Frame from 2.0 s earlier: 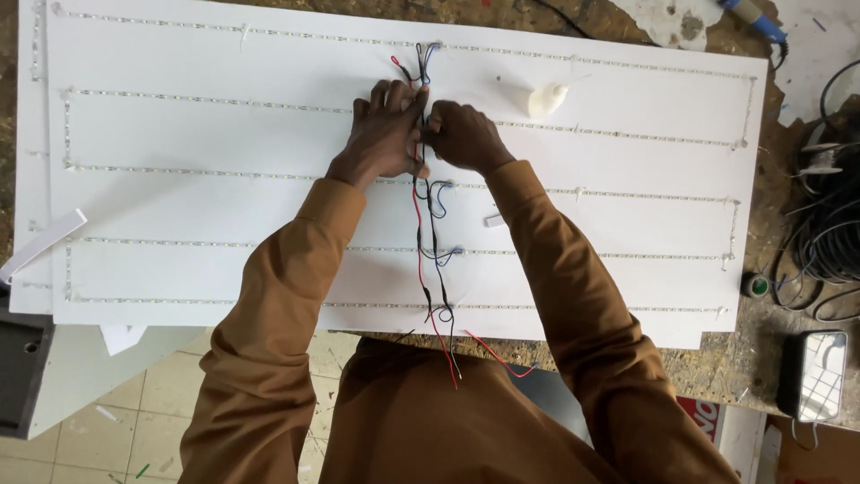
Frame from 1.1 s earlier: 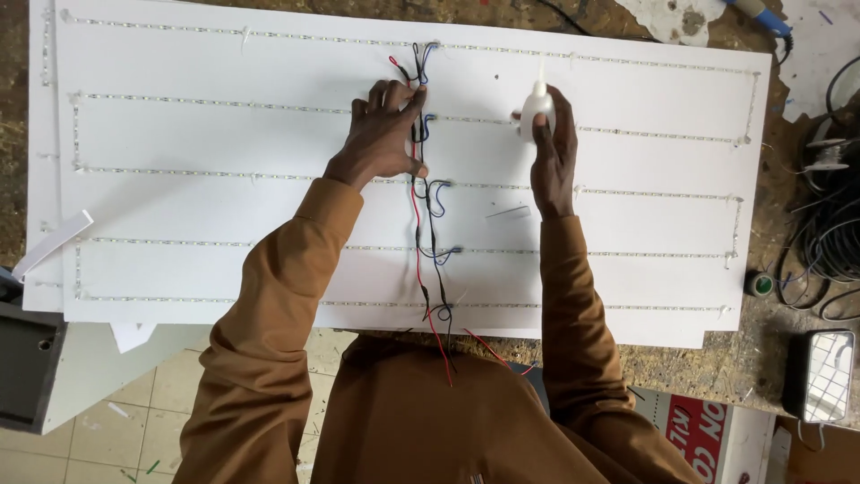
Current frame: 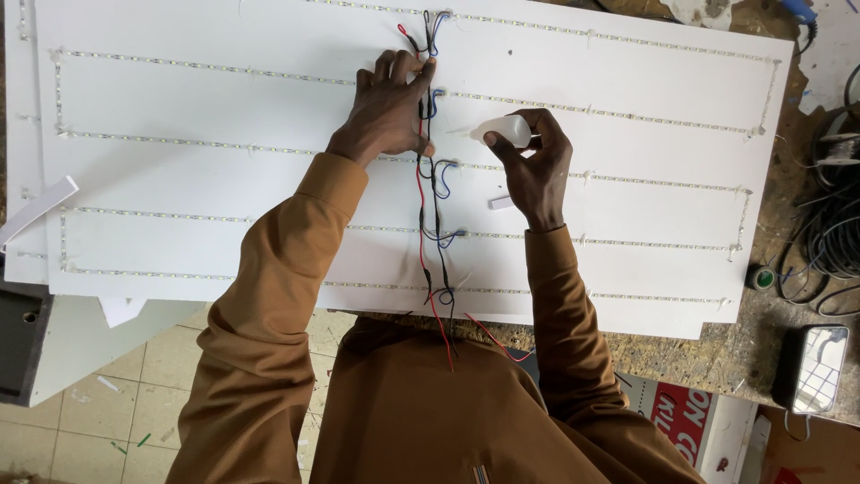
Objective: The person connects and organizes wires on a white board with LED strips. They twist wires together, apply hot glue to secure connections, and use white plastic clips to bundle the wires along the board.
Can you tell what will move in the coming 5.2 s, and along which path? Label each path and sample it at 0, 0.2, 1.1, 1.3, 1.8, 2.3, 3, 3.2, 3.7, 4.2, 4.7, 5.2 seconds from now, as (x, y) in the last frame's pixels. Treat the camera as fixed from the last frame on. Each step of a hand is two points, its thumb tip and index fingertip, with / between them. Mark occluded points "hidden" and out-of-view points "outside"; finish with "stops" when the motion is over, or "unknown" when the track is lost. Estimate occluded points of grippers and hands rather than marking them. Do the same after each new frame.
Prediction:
small white glue bottle: (504, 132) (506, 131) (473, 121) (465, 117) (510, 110) (534, 124) stops
short white plastic strip: (500, 203) (500, 203) (500, 203) (500, 203) (500, 203) (500, 203) (461, 122) (434, 114) (429, 115) (424, 125) (420, 134) (416, 139)
right hand: (488, 133)/(508, 131) (490, 130)/(513, 128) (456, 121)/(480, 118) (448, 117)/(471, 109) (502, 100)/(515, 109) (522, 134)/(552, 87) (472, 138)/(468, 137) (444, 123)/(436, 123) (449, 128)/(425, 122) (449, 127)/(420, 128) stops

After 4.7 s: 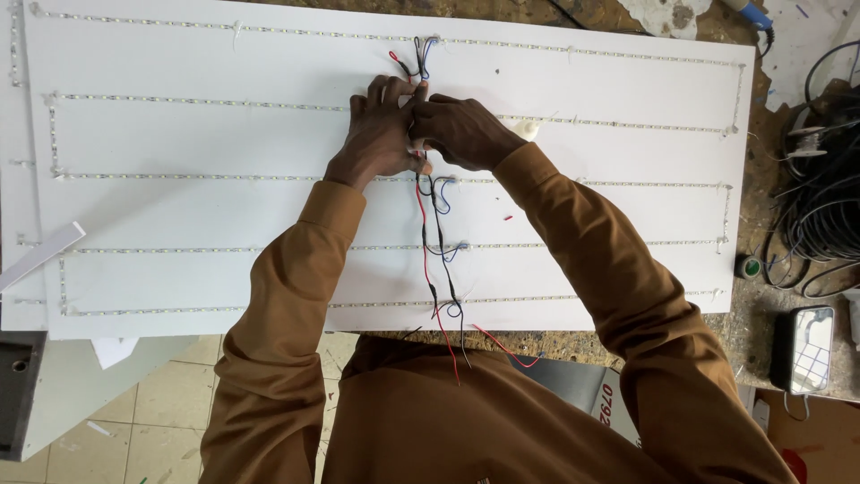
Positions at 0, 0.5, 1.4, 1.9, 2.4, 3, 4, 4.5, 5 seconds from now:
left hand: (428, 174)/(426, 86) (427, 174)/(426, 90) (396, 139)/(421, 98) (396, 146)/(420, 85) (398, 148)/(421, 89) (401, 141)/(415, 86) (411, 140)/(395, 52) (409, 141)/(406, 54) (404, 145)/(396, 85)
right hand: (430, 140)/(417, 142) (435, 139)/(418, 144) (437, 139)/(428, 130) (436, 144)/(433, 123) (425, 149)/(440, 139) (419, 137)/(442, 129) (433, 132)/(455, 130) (425, 141)/(442, 129) (445, 157)/(430, 150)

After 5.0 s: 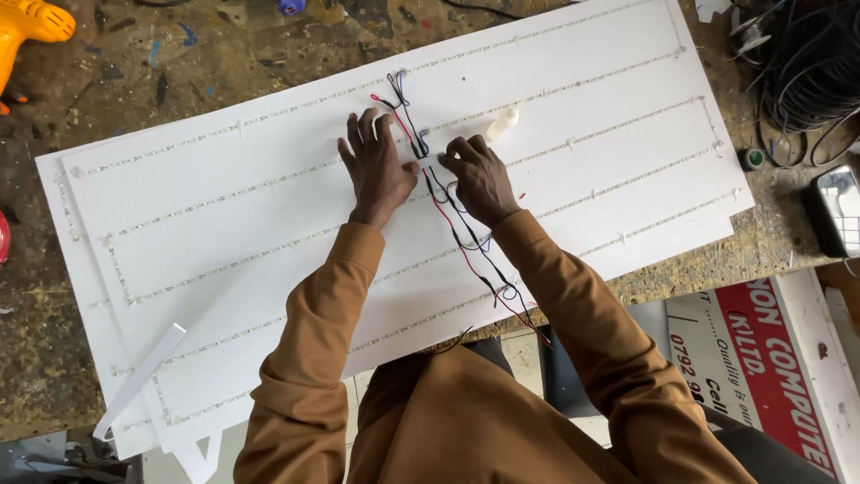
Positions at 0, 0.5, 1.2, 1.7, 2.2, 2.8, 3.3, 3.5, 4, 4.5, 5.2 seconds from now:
long white plastic strip: (141, 376) (141, 376) (141, 376) (125, 413) (204, 351) (213, 296) (204, 296) (212, 288) (231, 272) stops
short white plastic strip: hidden hidden hidden hidden hidden (508, 232) (492, 266) (493, 290) (523, 310) hidden hidden
left hand: (414, 169)/(392, 121) (401, 191)/(413, 170) (376, 245)/(380, 216) (170, 367)/(174, 353) (334, 258)/(335, 255) (484, 218)/(481, 226) (410, 176)/(419, 163) (410, 201)/(419, 195) (451, 224)/(440, 198) (463, 221)/(439, 198) (471, 216)/(441, 195)
right hand: (455, 163)/(440, 162) (451, 167)/(434, 163) (392, 230)/(380, 215) (179, 348)/(176, 340) (363, 251)/(356, 239) (519, 241)/(512, 225) (501, 260)/(492, 247) (498, 284)/(487, 264) (519, 289)/(504, 290) (466, 208)/(451, 193) (475, 196)/(453, 178)

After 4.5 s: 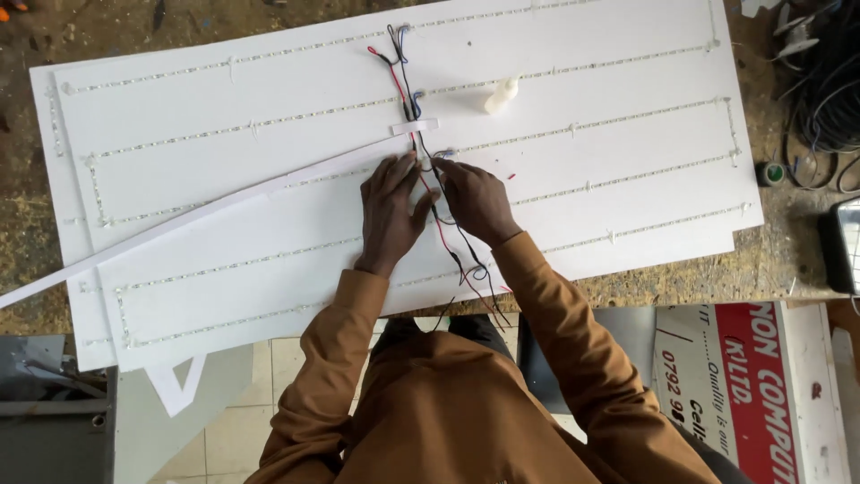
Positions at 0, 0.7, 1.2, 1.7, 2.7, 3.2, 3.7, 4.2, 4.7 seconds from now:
left hand: (440, 191)/(420, 164) (450, 188)/(423, 162) (447, 190)/(436, 168) (451, 198)/(438, 172) (447, 210)/(433, 184) (435, 211)/(427, 176) (440, 211)/(437, 195) (453, 213)/(438, 201) (452, 214)/(441, 207)
right hand: (447, 179)/(433, 161) (459, 168)/(439, 147) (465, 185)/(435, 159) (466, 210)/(442, 180) (443, 194)/(439, 179) (446, 198)/(439, 177) (444, 201)/(439, 184) (454, 187)/(447, 174) (498, 130)/(540, 87)

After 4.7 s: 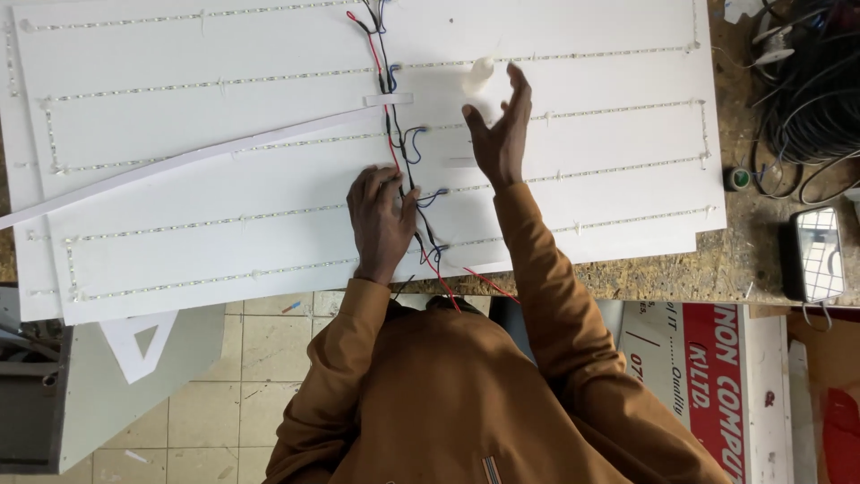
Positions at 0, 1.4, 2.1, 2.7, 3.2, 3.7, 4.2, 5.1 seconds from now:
small white glue bottle: (477, 75) (487, 178) (437, 178) (463, 167) (487, 124) stops
short white plastic strip: (460, 161) (460, 161) (460, 161) (460, 161) (460, 161) (440, 160) (398, 161) (400, 157)
left hand: (414, 188)/(404, 179) (417, 186)/(402, 183) (416, 186)/(401, 189) (414, 188)/(402, 199) (419, 189)/(404, 202) (418, 188)/(404, 201) (416, 186)/(402, 200) (420, 184)/(404, 181)
right hand: (467, 106)/(511, 65) (472, 185)/(488, 171) (416, 186)/(432, 168) (449, 171)/(464, 159) (475, 133)/(491, 98) (455, 172)/(455, 166) (414, 163)/(410, 160) (444, 156)/(439, 153)

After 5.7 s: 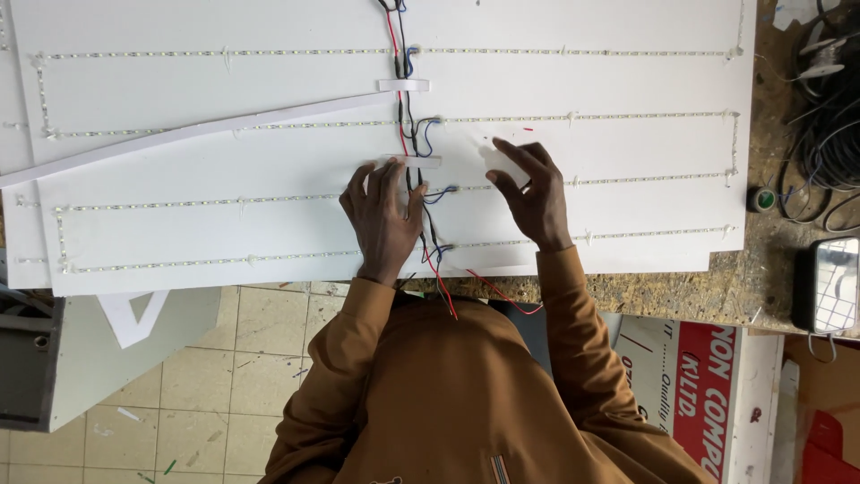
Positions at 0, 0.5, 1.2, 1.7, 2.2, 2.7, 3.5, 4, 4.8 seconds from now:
small white glue bottle: (505, 161) (482, 185) (527, 151) (498, 120) stops
short white plastic strip: (419, 163) (424, 163) (422, 165) (417, 161) (411, 148) (416, 159) (406, 150) (400, 149) (394, 137)
left hand: (425, 184)/(404, 163) (425, 183)/(412, 165) (421, 186)/(424, 162) (421, 185)/(423, 163) (419, 183)/(422, 160) (404, 154)/(399, 153) (405, 154)/(387, 143) (403, 154)/(393, 143) (405, 156)/(401, 141)
right hand: (489, 170)/(496, 141) (464, 191)/(481, 175) (511, 159)/(536, 124) (464, 186)/(447, 170) (449, 184)/(425, 169) (444, 179)/(426, 175) (435, 169)/(427, 168) (438, 152)/(437, 152) (435, 159)/(434, 154)

